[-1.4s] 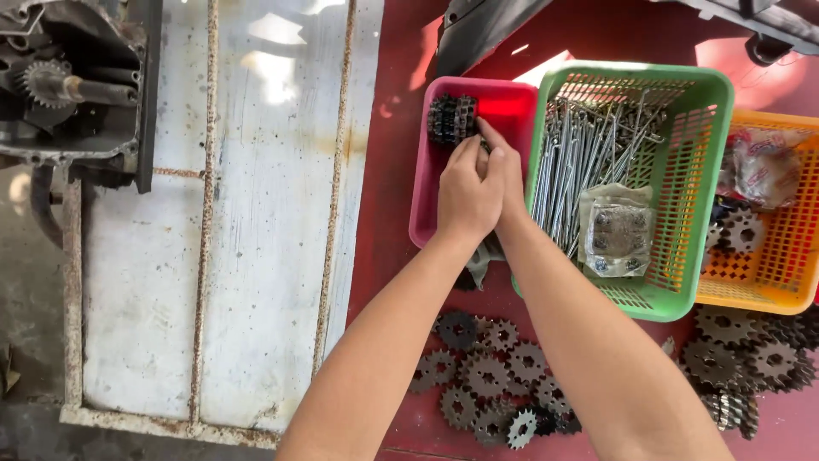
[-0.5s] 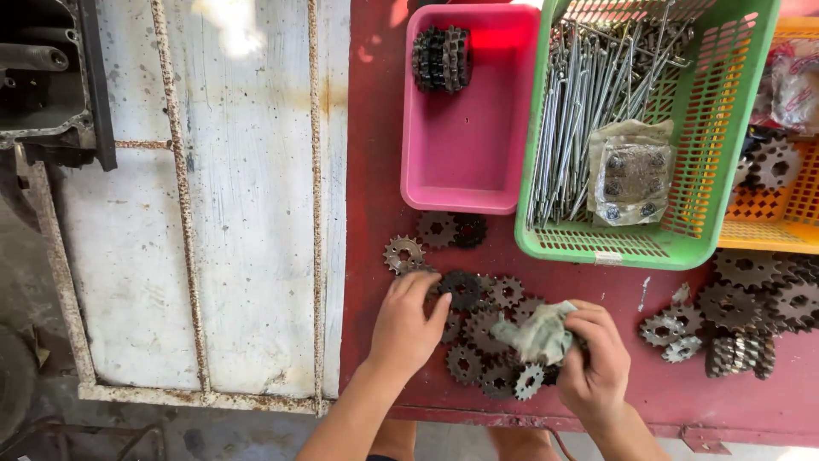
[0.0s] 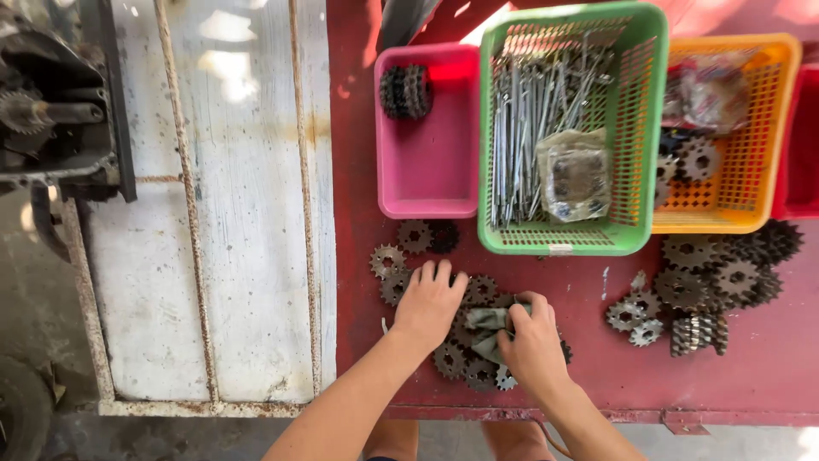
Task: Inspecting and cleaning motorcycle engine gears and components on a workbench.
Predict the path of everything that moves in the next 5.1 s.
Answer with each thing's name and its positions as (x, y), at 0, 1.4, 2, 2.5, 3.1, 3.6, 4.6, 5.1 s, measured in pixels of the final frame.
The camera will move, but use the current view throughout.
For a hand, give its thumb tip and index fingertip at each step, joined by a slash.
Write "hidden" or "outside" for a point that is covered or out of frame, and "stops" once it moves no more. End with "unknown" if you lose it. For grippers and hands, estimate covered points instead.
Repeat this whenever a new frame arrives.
grey-green cleaning rag: (493, 329) outside hidden hidden outside (533, 340) outside outside
dark metal sprocket: (442, 287) outside outside outside hidden hidden outside outside
left hand: (441, 301)/(455, 277) outside unknown
right hand: (504, 336)/(512, 329) outside unknown

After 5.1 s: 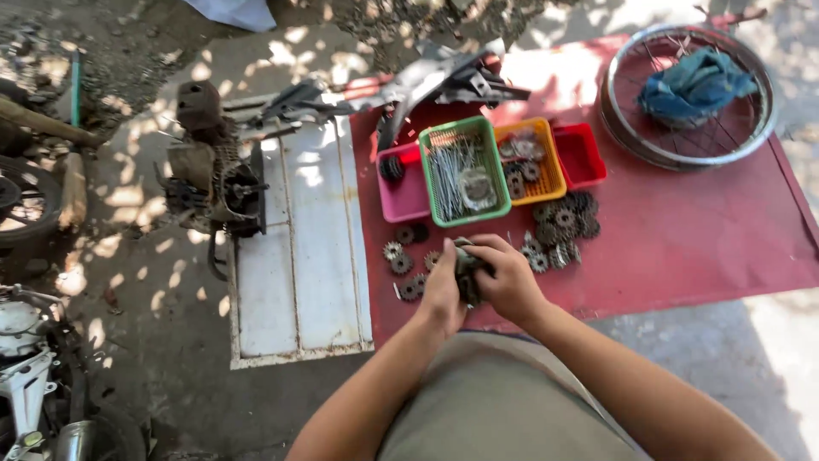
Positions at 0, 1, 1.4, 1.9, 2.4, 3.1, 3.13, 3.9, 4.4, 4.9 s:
grey-green cleaning rag: (467, 266) (454, 263) (484, 262) (493, 248) (490, 248) (487, 274) (485, 275) (455, 245) (451, 253) (470, 279)
dark metal sprocket: (463, 284) (458, 239) hidden hidden hidden hidden hidden (453, 260) (455, 239) (459, 254)
left hand: (444, 236)/(472, 242) (427, 221)/(464, 213) (423, 237)/(471, 232) (443, 249)/(483, 237) (464, 276)/(463, 205) (433, 287)/(452, 212) (436, 287)/(453, 214) (417, 220)/(464, 211) (419, 220)/(464, 213) (444, 235)/(466, 225)
right hand: (479, 274)/(461, 248) (463, 267)/(446, 250) (489, 263)/(473, 244) (492, 243)/(476, 221) (494, 244)/(471, 228) (495, 267)/(470, 248) (493, 269)/(469, 247) (471, 255)/(453, 234) (466, 261)/(448, 241) (481, 273)/(459, 235)

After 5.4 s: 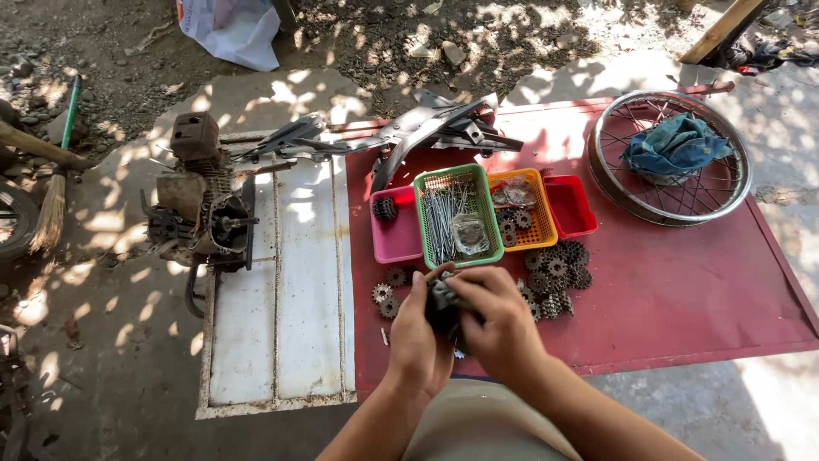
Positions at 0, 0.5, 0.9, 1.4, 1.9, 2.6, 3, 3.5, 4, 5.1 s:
grey-green cleaning rag: (448, 301) (428, 367) (430, 328) (456, 295) (465, 316) (485, 315) (455, 329) (475, 335) (478, 356) (476, 339)
dark metal sprocket: (442, 315) (432, 326) (438, 302) (442, 311) (434, 311) (437, 312) (438, 319) (439, 327) hidden (447, 332)
left hand: (414, 276)/(453, 266) (405, 298)/(452, 298) (407, 274)/(455, 274) (404, 267)/(462, 272) (408, 289)/(461, 278) (414, 322)/(422, 255) (451, 328)/(423, 258) (428, 305)/(465, 321) (438, 322)/(466, 327) (431, 304)/(469, 302)
right hand: (462, 316)/(447, 287) (438, 367)/(437, 359) (446, 345)/(434, 314) (468, 314)/(454, 283) (471, 322)/(455, 290) (478, 306)/(464, 282) (449, 341)/(440, 305) (468, 324)/(455, 308) (473, 352)/(451, 326) (471, 323)/(459, 308)

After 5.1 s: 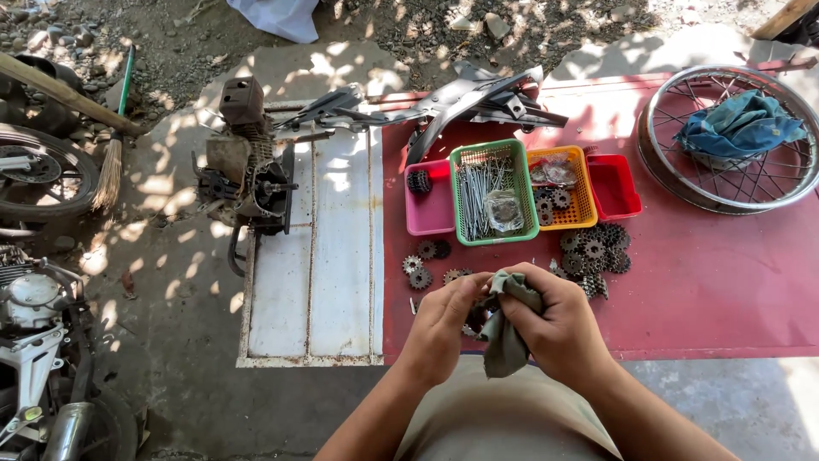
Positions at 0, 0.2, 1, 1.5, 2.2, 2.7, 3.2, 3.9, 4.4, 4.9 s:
grey-green cleaning rag: (508, 320) (511, 320) (518, 322) (485, 328) (504, 338) (504, 343) (492, 334) (493, 347) (512, 340) (502, 348)
left hand: (464, 281)/(503, 283) (456, 285)/(494, 289) (461, 291)/(490, 299) (455, 288)/(473, 312) (463, 302)/(494, 304) (461, 302)/(488, 306) (461, 300)/(470, 337) (456, 304)/(480, 332) (470, 300)/(508, 308) (468, 308)/(490, 336)
right hand: (503, 304)/(492, 288) (512, 312)/(496, 288) (511, 307)/(498, 289) (483, 319)/(472, 300) (497, 329)/(485, 306) (499, 329)/(483, 309) (490, 322)/(480, 312) (485, 338)/(469, 320) (509, 324)/(491, 310) (497, 338)/(481, 322)

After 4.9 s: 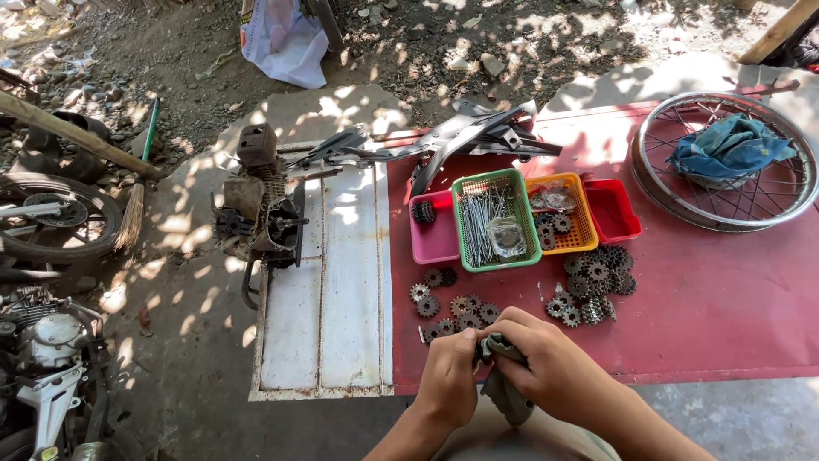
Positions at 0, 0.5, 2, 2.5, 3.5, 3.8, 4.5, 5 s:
grey-green cleaning rag: (503, 371) (508, 381) (501, 382) (494, 378) (471, 346) (513, 290) (493, 307) (509, 309)
dark metal sprocket: (480, 351) (475, 352) (475, 354) hidden hidden (464, 281) (480, 316) (497, 331)
left hand: (468, 333)/(492, 361) (461, 331)/(488, 349) (464, 336)/(490, 349) (472, 336)/(481, 368) (473, 365)/(481, 360) (463, 292)/(469, 302) (497, 323)/(505, 320) (510, 337)/(517, 334)
right hand: (498, 361)/(481, 347) (501, 367)/(483, 347) (499, 366)/(480, 348) (489, 363)/(490, 355) (484, 344)/(474, 305) (505, 296)/(508, 279) (495, 312)/(492, 278) (508, 308)/(499, 296)

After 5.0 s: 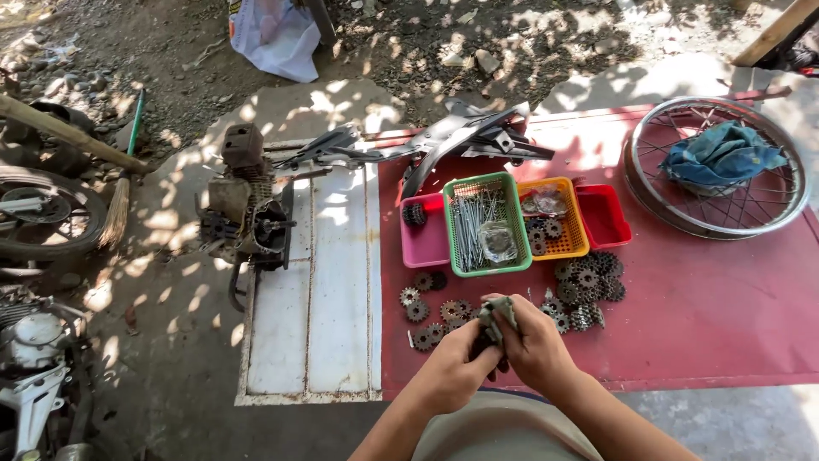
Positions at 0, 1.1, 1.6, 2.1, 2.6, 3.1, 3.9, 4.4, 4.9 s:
grey-green cleaning rag: (496, 323) (465, 338) (502, 326) (485, 323) (534, 291) (489, 322) (475, 371) (470, 364) (450, 287)
dark metal sprocket: (484, 346) (463, 345) (473, 356) (479, 372) (483, 378) (483, 376) (464, 366) (447, 296) (437, 257)
left hand: (496, 352)/(503, 349) (443, 294)/(481, 288) (443, 312)/(489, 301) (461, 324)/(488, 323) (485, 343)/(510, 329) (484, 338)/(502, 323) (448, 335)/(463, 336) (466, 338)/(464, 342) (434, 250)/(438, 256)
right hand: (496, 322)/(487, 308) (481, 362)/(468, 333) (508, 341)/(500, 313) (491, 331)/(486, 314) (532, 292)/(519, 284) (495, 333)/(493, 320) (460, 380)/(461, 367) (463, 334)/(461, 343) (441, 259)/(440, 263)

